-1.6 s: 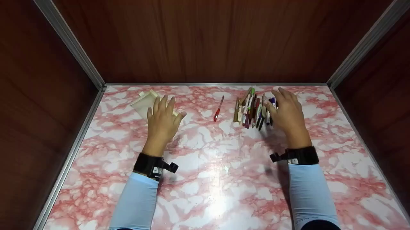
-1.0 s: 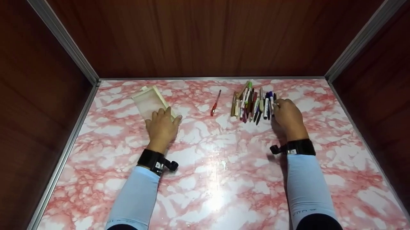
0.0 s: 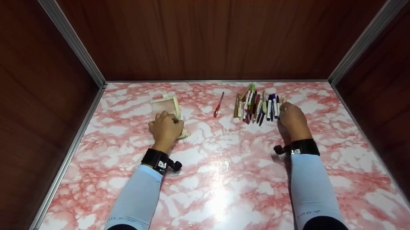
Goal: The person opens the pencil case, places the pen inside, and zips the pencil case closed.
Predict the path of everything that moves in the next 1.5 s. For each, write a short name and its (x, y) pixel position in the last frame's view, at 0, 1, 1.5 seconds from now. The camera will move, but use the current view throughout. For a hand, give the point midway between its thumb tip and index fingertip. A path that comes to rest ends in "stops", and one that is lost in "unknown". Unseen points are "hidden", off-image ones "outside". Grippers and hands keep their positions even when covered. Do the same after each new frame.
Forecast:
translucent cream mesh pencil case: (168, 112) (179, 113) (178, 111)
slim cream pen: (284, 102) (286, 102) (264, 97)
left hand: (183, 120) (176, 112) (175, 113)
right hand: (284, 107) (286, 104) (265, 95)

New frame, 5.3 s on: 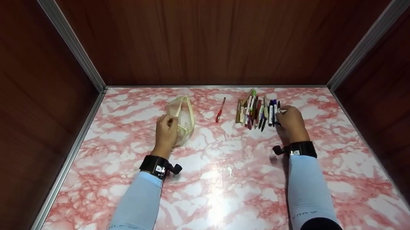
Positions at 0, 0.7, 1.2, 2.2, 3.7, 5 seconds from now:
black and white pen: (279, 111) (278, 114) (278, 115) (252, 102) (180, 113) hidden
right hand: (281, 109) (279, 118) (279, 117) (256, 96) (182, 114) (259, 97)

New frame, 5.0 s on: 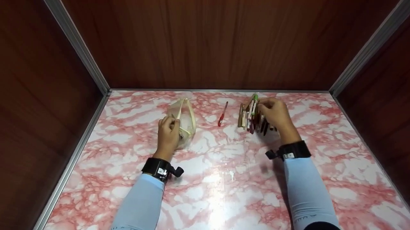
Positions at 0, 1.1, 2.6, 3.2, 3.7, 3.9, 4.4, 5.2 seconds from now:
white marker with blue cap: (279, 118) (279, 118) (279, 114) (249, 111) (215, 109) (201, 113) (187, 118) hidden
right hand: (262, 102) (290, 115) (282, 108) (252, 102) (218, 102) (204, 107) (190, 114) (225, 110)

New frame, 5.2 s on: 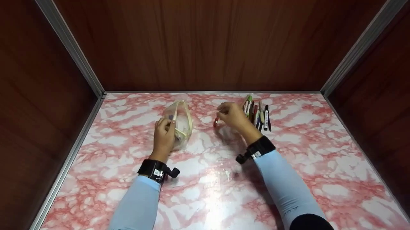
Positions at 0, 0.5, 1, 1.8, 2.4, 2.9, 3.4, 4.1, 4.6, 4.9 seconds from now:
dark purple pen: (269, 121) (269, 121) (269, 121) (269, 121) (271, 123) (275, 125) (273, 114) (240, 105) (201, 110) (189, 113)
right hand: (220, 111) (259, 106) (275, 108) (274, 116) (274, 120) (279, 122) (274, 109) (242, 100) (204, 106) (192, 110)

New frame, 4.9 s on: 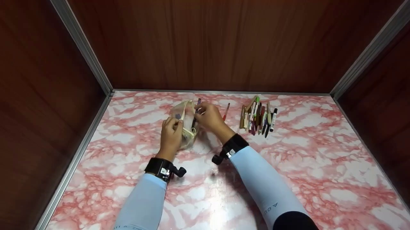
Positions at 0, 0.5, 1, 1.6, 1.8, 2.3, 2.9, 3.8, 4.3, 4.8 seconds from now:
dark purple pen: (196, 113) (188, 121) hidden hidden hidden hidden hidden hidden hidden hidden
white marker with black cap: (274, 119) (274, 119) (274, 119) (274, 119) (274, 119) (273, 119) (279, 122) (280, 119) (265, 111) (241, 108)
right hand: (199, 110) (192, 120) (223, 114) (272, 108) (280, 111) (280, 114) (280, 114) (280, 113) (268, 106) (246, 102)

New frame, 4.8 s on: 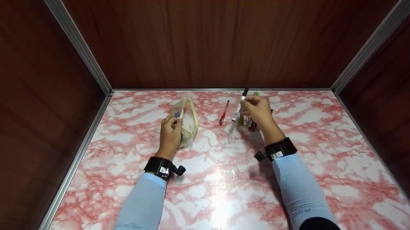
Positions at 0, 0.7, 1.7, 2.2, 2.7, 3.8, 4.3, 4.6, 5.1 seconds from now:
white marker with black cap: (240, 105) (194, 115) (184, 120) stops
cream pen with thick grip: (269, 110) (269, 110) (269, 110) (269, 110) (269, 110) (273, 107) (261, 106) (245, 107) (206, 112)
right hand: (245, 99) (198, 112) (257, 100) (273, 104) (270, 109) (277, 101) (264, 100) (248, 97) (209, 106)

